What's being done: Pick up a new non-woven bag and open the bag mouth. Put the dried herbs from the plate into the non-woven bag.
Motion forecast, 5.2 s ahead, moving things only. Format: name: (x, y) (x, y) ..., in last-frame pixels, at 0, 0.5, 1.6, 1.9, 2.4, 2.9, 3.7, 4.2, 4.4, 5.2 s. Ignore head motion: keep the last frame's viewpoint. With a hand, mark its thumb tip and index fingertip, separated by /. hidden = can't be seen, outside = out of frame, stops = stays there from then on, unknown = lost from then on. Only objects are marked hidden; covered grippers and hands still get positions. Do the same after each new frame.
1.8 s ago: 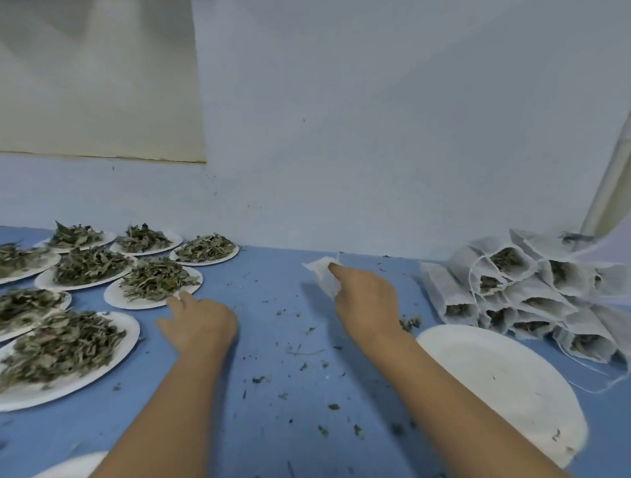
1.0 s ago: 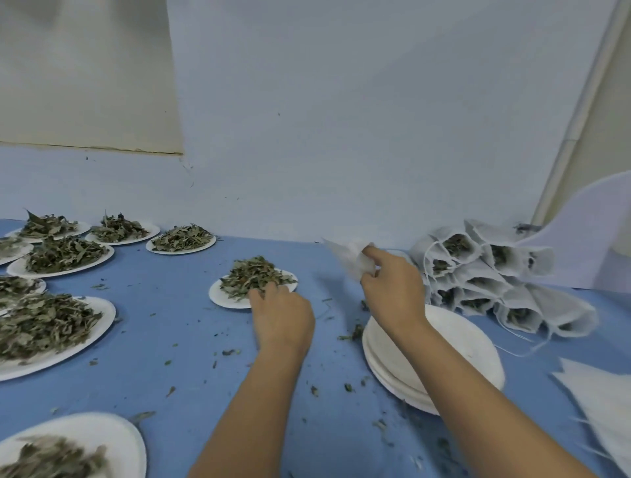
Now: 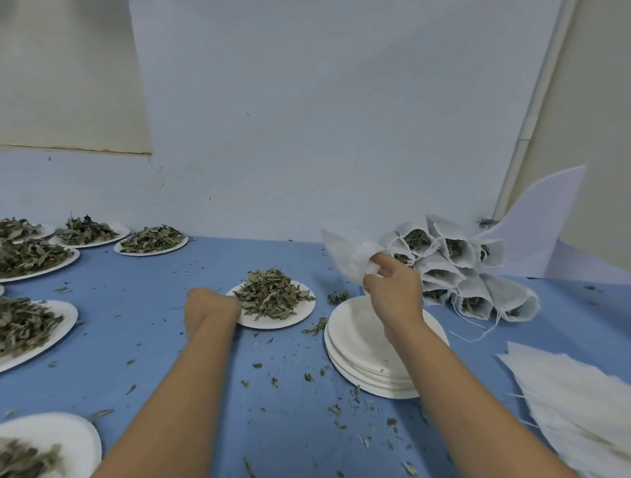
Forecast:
white non-woven drawstring bag: (350, 256) (367, 260) (442, 274) (424, 266) (359, 256) (326, 269) (334, 269) (315, 268) (331, 275) (324, 271)
white paper plate of dried herbs: (270, 302) (285, 301) (417, 342) (425, 354) stops
handful of dried herbs: hidden hidden hidden hidden hidden (366, 312) (385, 292) (387, 295) (393, 284) (366, 302)
left hand: (230, 307)/(212, 306) (240, 307)/(237, 305) (324, 323)/(326, 337) (349, 286)/(346, 273) (333, 253)/(331, 241) (298, 260)/(303, 255) (305, 260)/(307, 261) (283, 270)/(288, 268) (305, 269)/(310, 269) (356, 275)/(359, 276)
right hand: (369, 283)/(364, 252) (386, 289)/(373, 258) (452, 319)/(452, 281) (440, 293)/(431, 264) (378, 267)/(361, 248) (362, 316)/(361, 291) (396, 278)/(398, 269) (400, 284)/(402, 273) (405, 271)/(407, 257) (381, 304)/(368, 293)

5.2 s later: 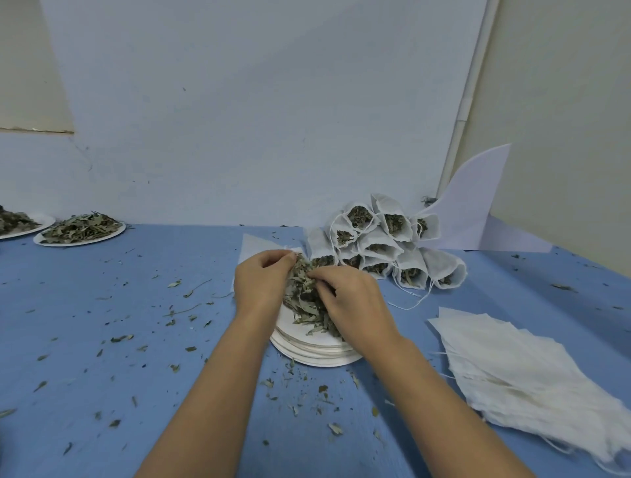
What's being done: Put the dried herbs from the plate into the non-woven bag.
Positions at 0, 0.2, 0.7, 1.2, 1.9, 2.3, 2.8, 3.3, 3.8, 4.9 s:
white non-woven drawstring bag: (259, 248) (269, 241) (278, 248) (264, 256) (303, 241) (311, 241) (319, 238) stops
handful of dried herbs: (303, 278) (315, 278) (332, 273) (322, 277) (329, 270) (322, 271) (327, 268) (336, 269) (328, 266) (325, 258)
left hand: (293, 251)/(295, 252) (310, 259)/(314, 256) (331, 257)/(332, 250) (329, 258)/(308, 252) (324, 263)/(309, 255) (315, 261)/(303, 254) (315, 253)/(313, 255) (344, 281)/(335, 255) (324, 253)/(310, 256) (326, 267)/(317, 255)
right hand: (317, 278)/(306, 269) (332, 270)/(318, 264) (337, 266)/(338, 243) (328, 271)/(322, 238) (340, 247)/(336, 239) (336, 257)/(328, 259) (339, 249)/(333, 250) (351, 250)/(347, 253) (342, 248)/(338, 251) (339, 250)/(337, 253)

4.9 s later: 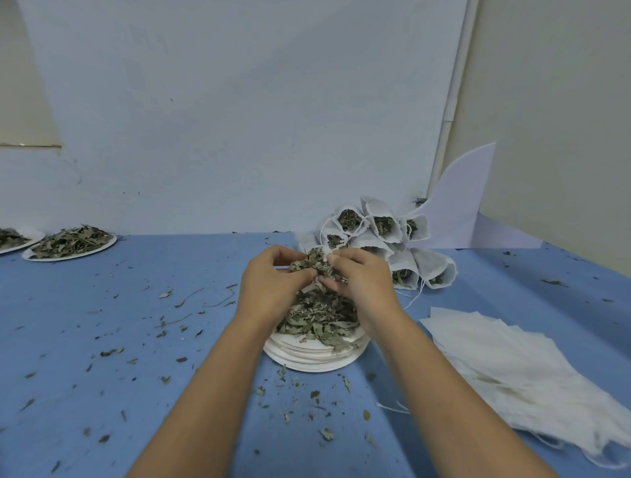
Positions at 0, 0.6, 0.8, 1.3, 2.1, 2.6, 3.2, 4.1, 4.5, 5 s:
white non-woven drawstring bag: (309, 245) (309, 256) (306, 256) (315, 253) (313, 260) (293, 259) (319, 257) (284, 270) (302, 254) (262, 233)
handful of dried herbs: (314, 263) (307, 262) (302, 257) (315, 255) (314, 259) (293, 259) hidden hidden hidden hidden
left hand: (315, 272)/(306, 260) (286, 264)/(291, 255) (281, 262)/(289, 250) (318, 252)/(298, 250) (311, 263)/(307, 243) (285, 255)/(287, 247) (308, 257)/(324, 243) (274, 262)/(267, 269) (283, 243)/(287, 242) (232, 225)/(233, 224)
right hand: (327, 254)/(325, 257) (320, 260)/(318, 266) (320, 255)/(315, 262) (330, 250)/(325, 254) (334, 253)/(329, 258) (311, 263)/(306, 265) (324, 251)/(319, 246) (299, 273)/(280, 256) (317, 251)/(312, 241) (303, 333)/(319, 258)

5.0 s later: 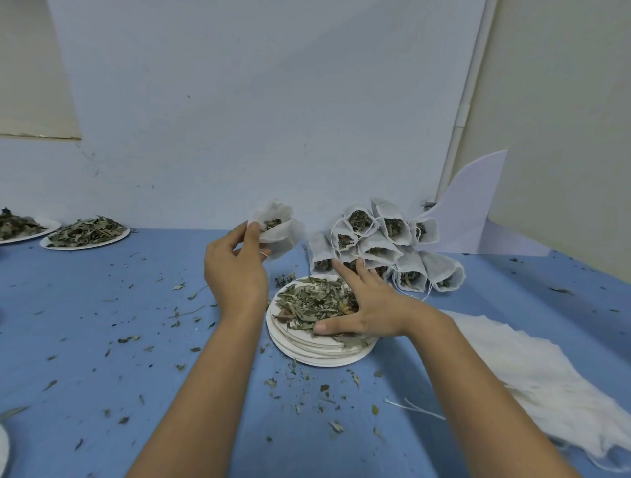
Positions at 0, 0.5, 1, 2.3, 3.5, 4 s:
white non-woven drawstring bag: (277, 230) (264, 236) (259, 239) (260, 246) (261, 248) (266, 250)
left hand: (250, 221)/(249, 220) (235, 227)/(240, 226) (228, 231)/(233, 228) (228, 236)/(235, 236) (230, 238)/(240, 238) (235, 240)/(242, 240)
right hand: (314, 328)/(330, 257) (281, 296)/(314, 247) (292, 298)/(295, 262) (293, 294)/(307, 286) (296, 287)/(299, 285) (333, 335)/(333, 259)

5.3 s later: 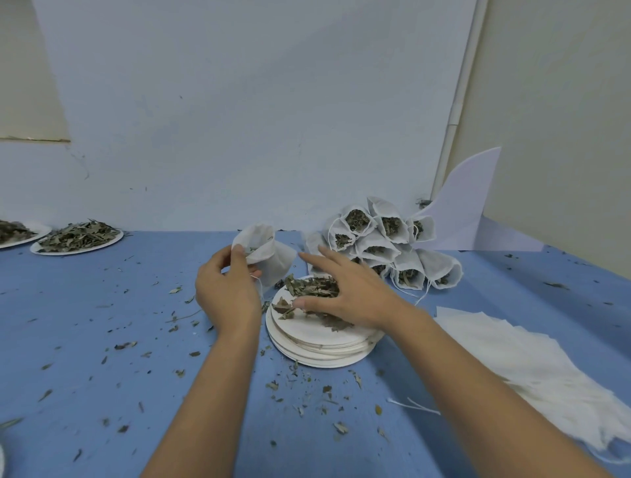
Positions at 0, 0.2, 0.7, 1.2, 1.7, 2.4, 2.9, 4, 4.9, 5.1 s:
white non-woven drawstring bag: (264, 253) (264, 254) (272, 254) (304, 260) (302, 254) (294, 256) (304, 258) (317, 253) (328, 256) (325, 255)
handful of dried herbs: (317, 293) (318, 298) (337, 277) (343, 266) (340, 288) (348, 291) (348, 291) (344, 279) (344, 284) (346, 275)
left hand: (234, 245)/(241, 245) (232, 243)/(240, 245) (247, 244)/(252, 243) (294, 253)/(287, 249) (321, 266)/(326, 264) (345, 281)/(321, 273) (336, 284)/(325, 279) (307, 265)/(311, 263) (342, 256)/(320, 267) (336, 265)/(313, 269)
right hand: (292, 300)/(296, 252) (310, 311)/(305, 282) (335, 272)/(336, 258) (335, 263)/(336, 240) (346, 277)/(330, 264) (349, 253)/(338, 259) (347, 246)/(344, 253) (341, 271)/(334, 272) (350, 266)/(340, 267) (345, 263)/(339, 265)

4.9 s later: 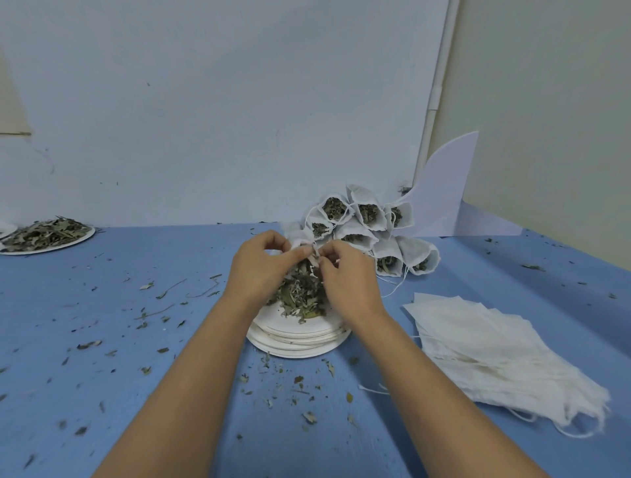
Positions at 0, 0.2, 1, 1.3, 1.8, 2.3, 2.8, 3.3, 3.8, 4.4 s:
white non-woven drawstring bag: (300, 244) (297, 244) (295, 246) (303, 243) (290, 246) (300, 245) (297, 247) (284, 235) (265, 219) (239, 206)
handful of dried herbs: (304, 271) (304, 262) (295, 261) (306, 255) (292, 256) (299, 246) (299, 248) (285, 243) (256, 216) (228, 203)
left hand: (313, 244)/(292, 257) (308, 254)/(284, 258) (273, 247)/(277, 254) (297, 249)/(288, 255) (285, 241)/(270, 254) (289, 246)/(282, 245) (297, 251)/(275, 250) (280, 233)/(265, 226) (244, 213)/(241, 212) (213, 204)/(210, 202)
right hand: (323, 254)/(313, 255) (318, 251)/(311, 254) (313, 258)/(309, 266) (321, 246)/(318, 255) (308, 249)/(307, 258) (316, 243)/(310, 246) (316, 248)/(310, 251) (304, 240)/(297, 242) (254, 279)/(260, 264) (291, 259)/(289, 259)

